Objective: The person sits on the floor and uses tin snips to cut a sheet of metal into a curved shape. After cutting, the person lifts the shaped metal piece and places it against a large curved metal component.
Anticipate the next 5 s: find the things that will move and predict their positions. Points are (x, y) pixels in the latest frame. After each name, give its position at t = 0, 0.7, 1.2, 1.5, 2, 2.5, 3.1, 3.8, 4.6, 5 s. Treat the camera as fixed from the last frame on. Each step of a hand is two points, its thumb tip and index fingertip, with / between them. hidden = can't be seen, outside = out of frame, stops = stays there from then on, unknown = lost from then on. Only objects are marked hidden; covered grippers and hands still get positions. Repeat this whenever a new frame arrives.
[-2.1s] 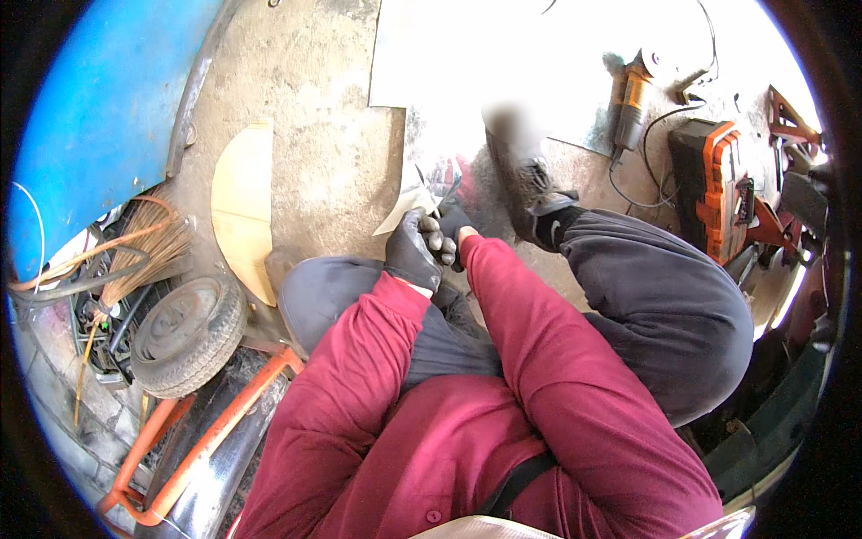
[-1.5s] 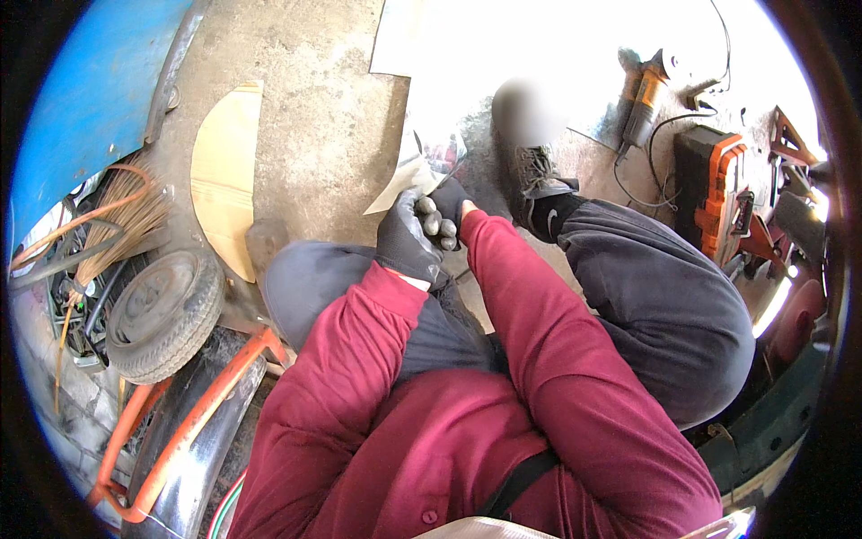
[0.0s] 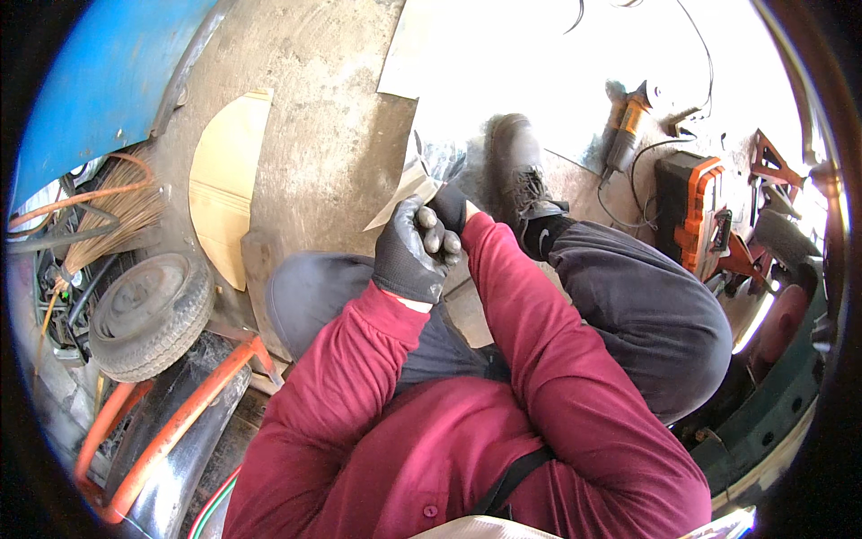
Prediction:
tin snips with blue handles: hidden hidden hidden hidden hidden hidden (419, 164) (795, 235) (730, 289) (706, 313)
large metal sheet with curved edge: (478, 81) (478, 81) (478, 81) (478, 81) (478, 81) (478, 81) (478, 81) (478, 81) (491, 116) (501, 112)
small triangular sheet metal offcut: (411, 185) (413, 182) (414, 175) (418, 178) (419, 178) (406, 172) (307, 132) (273, 132) (313, 154) (313, 154)
left hand: (415, 197)/(422, 220) (411, 197)/(419, 220) (414, 194)/(423, 219) (420, 194)/(430, 221) (418, 194)/(430, 221) (418, 185)/(424, 214) (324, 137)/(334, 165) (278, 141)/(303, 141) (400, 48)/(401, 49) (446, 117)/(423, 106)
right hand: (416, 214)/(410, 209) (423, 191)/(415, 203) (422, 192)/(417, 202) (426, 203)/(422, 212) (427, 218)/(425, 224) (415, 198)/(414, 203) (408, 180)/(414, 182) (759, 272)/(772, 226) (695, 338)/(731, 290) (685, 352)/(719, 304)

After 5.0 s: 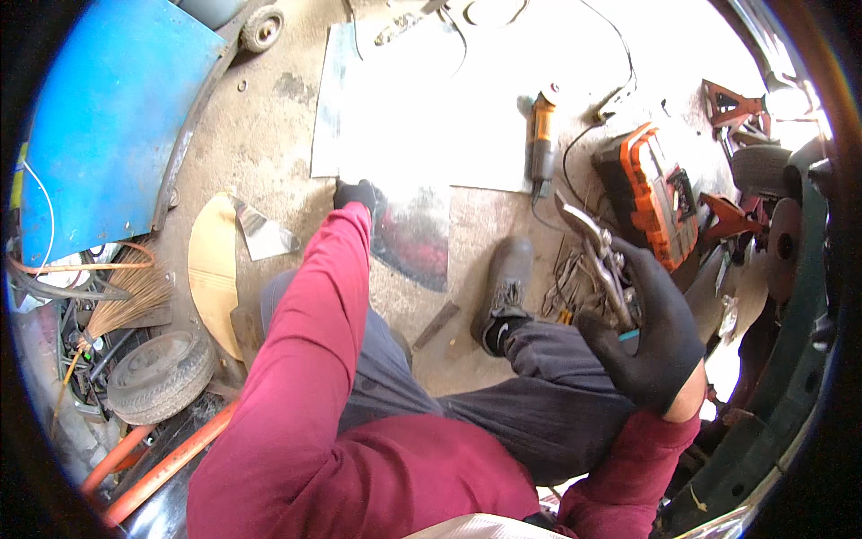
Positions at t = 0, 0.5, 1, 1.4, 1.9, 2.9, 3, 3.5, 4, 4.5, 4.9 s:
tin snips with blue handles: (599, 263) (592, 256) (560, 242) (530, 241) (552, 210) (521, 200) (519, 192) (442, 191) (419, 48) (455, 105) (461, 170)
large metal sheet with curved edge: (401, 162) (385, 146) (338, 129) (335, 160) (335, 160) (335, 160) (335, 160) (335, 160) (335, 160) (357, 143) (350, 140)
small triangular sheet metal offcut: (263, 233) (263, 233) (263, 233) (263, 233) (263, 233) (226, 305) (242, 343) (290, 418) (290, 418) hidden hidden
left hand: (362, 182)/(343, 179) (347, 150)/(348, 163) (347, 156)/(353, 171) (393, 195)/(405, 209) (214, 216)/(219, 216) (256, 327)/(256, 332) (273, 362)/(269, 367) (365, 433)/(364, 441) (277, 339)/(278, 338) (278, 174)/(285, 181) (255, 179)/(263, 179)
right hand: (592, 319)/(614, 244) (589, 315)/(607, 238) (559, 309)/(570, 233) (540, 301)/(543, 230) (565, 280)/(574, 203) (529, 262)/(536, 194) (525, 259)/(532, 185) (503, 259)/(463, 155) (468, 166)/(471, 66) (506, 133)/(475, 90) (491, 209)/(483, 188)

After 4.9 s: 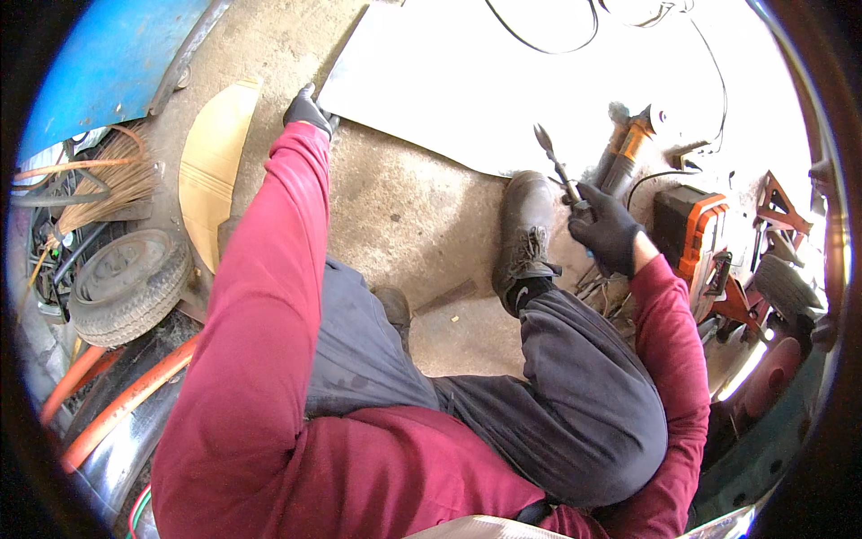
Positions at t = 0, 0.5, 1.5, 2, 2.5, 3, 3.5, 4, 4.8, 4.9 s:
tin snips with blue handles: (560, 171) (532, 192) (474, 178) (472, 180) (471, 176) (467, 177) (471, 176) (465, 178) (468, 185) (470, 183)
large metal sheet with curved edge: (455, 85) (493, 63) (501, 76) (519, 93) (528, 97) (538, 102) (526, 93) (524, 95) (520, 90) (516, 89)
left hand: (311, 83)/(319, 86) (334, 40)/(354, 33) (322, 21)/(337, 27) (314, 27)/(332, 31) (316, 26)/(333, 32) (311, 31)/(330, 31) (315, 32)/(330, 34) (311, 45)/(332, 43) stops
right hand: (576, 227)/(572, 199) (552, 238)/(538, 200) (504, 224)/(482, 178) (499, 226)/(479, 189) (496, 221)/(477, 186) (491, 221)/(477, 192) (492, 217)/(481, 190) (484, 218)/(472, 190) (488, 229)/(477, 203) (489, 228)/(478, 204)

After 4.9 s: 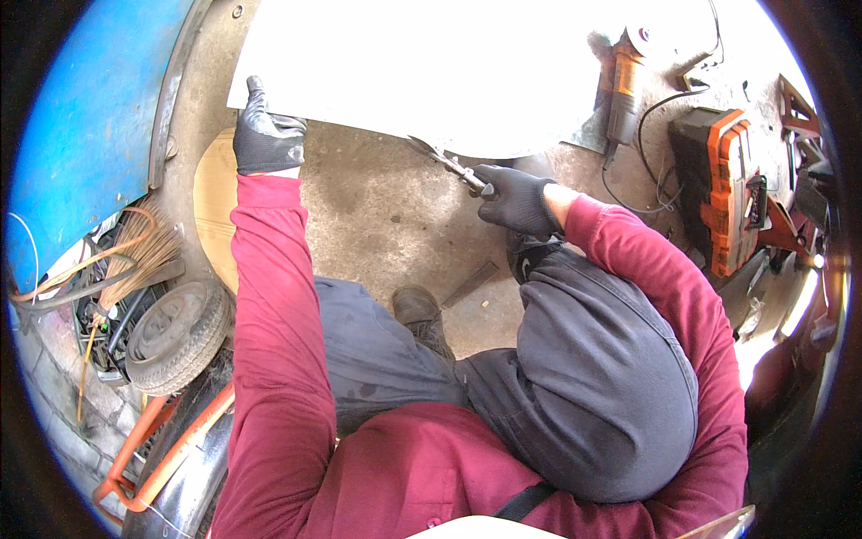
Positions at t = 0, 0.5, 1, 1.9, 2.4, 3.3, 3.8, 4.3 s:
tin snips with blue handles: (455, 167) (450, 162) (451, 162) (449, 160) (447, 159) (415, 147) (418, 210) (418, 216)
large metal sheet with curved edge: (418, 67) (413, 67) (410, 65) (411, 68) (408, 61) (370, 60) (406, 123) (398, 131)
left hand: (252, 81)/(272, 72) (251, 80)/(272, 67) (250, 84)/(270, 74) (254, 76)/(272, 71) (254, 79)/(273, 73) (257, 85)/(275, 73) (318, 118)/(333, 123) (319, 118)/(332, 134)
right hand: (484, 211)/(471, 186) (483, 199)/(474, 180) (482, 201)/(471, 179) (479, 198)/(473, 177) (473, 194)/(471, 181) (430, 183)/(445, 175) (417, 240)/(430, 230) (407, 233)/(423, 231)

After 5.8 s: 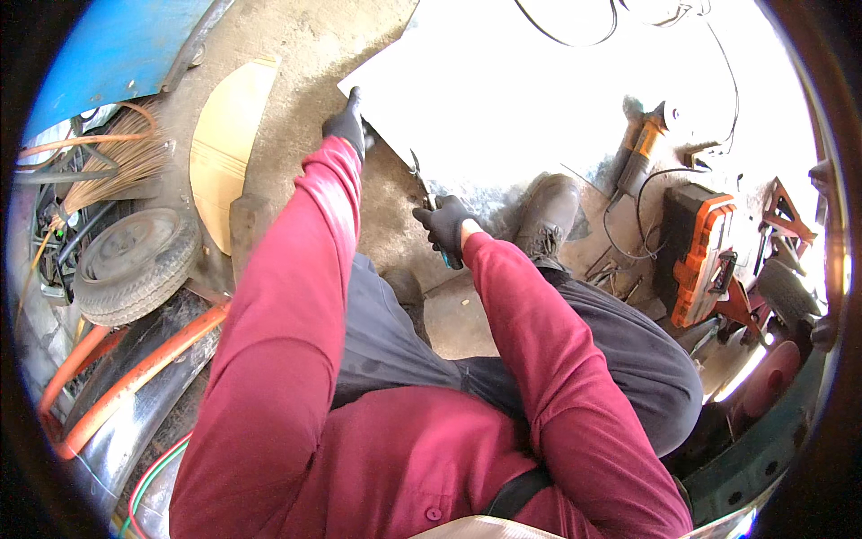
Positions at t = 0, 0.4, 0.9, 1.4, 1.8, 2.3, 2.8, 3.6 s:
tin snips with blue handles: (430, 199) (438, 199) (456, 64) (463, 158) (440, 205) (428, 190) (426, 187) (423, 177)
large metal sheet with curved edge: (478, 110) (479, 103) (485, 117) (491, 114) (497, 111) (494, 112) (496, 118) (509, 114)
left hand: (358, 90)/(367, 116) (398, 130)/(408, 151) (378, 136)/(398, 155) (388, 124)/(407, 145) (395, 115)/(409, 145) (390, 115)/(404, 138) stops
right hand: (418, 213)/(425, 222) (415, 193)/(429, 210) (441, 57)/(433, 65) (454, 168)/(459, 180) (436, 227)/(442, 233) (422, 211)/(428, 217) (414, 206)/(420, 206) (408, 186)/(414, 198)

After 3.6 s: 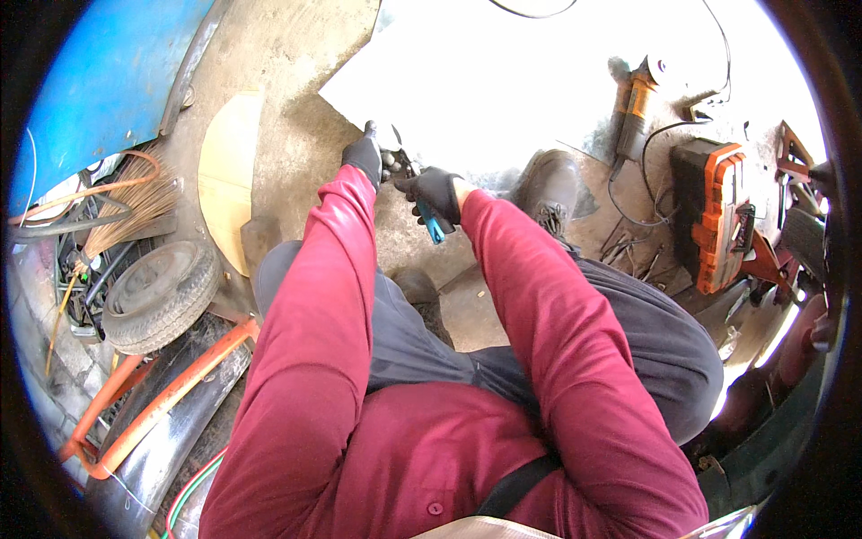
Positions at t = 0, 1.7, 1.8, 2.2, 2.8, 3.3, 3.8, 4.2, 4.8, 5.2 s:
large metal sheet with curved edge: (458, 94) (492, 103) (492, 101) (464, 113) (454, 111) (459, 111) (465, 102) (478, 105) (482, 97) (467, 97)
left hand: (371, 120)/(389, 143) (371, 118)/(387, 138) (371, 114)/(389, 134) (367, 134)/(383, 153) (373, 137)/(389, 160) (369, 137)/(386, 158) (368, 133)/(385, 148) (373, 133)/(386, 150) (378, 138)/(379, 145) (375, 129)/(386, 151)
right hand: (398, 186)/(408, 197) (409, 186)/(419, 191) (412, 187)/(421, 190) (419, 200)/(423, 206) (398, 195)/(406, 209) (401, 195)/(410, 205) (388, 186)/(396, 196) (397, 192)/(407, 198) (387, 183)/(399, 193) (396, 177)/(407, 180)

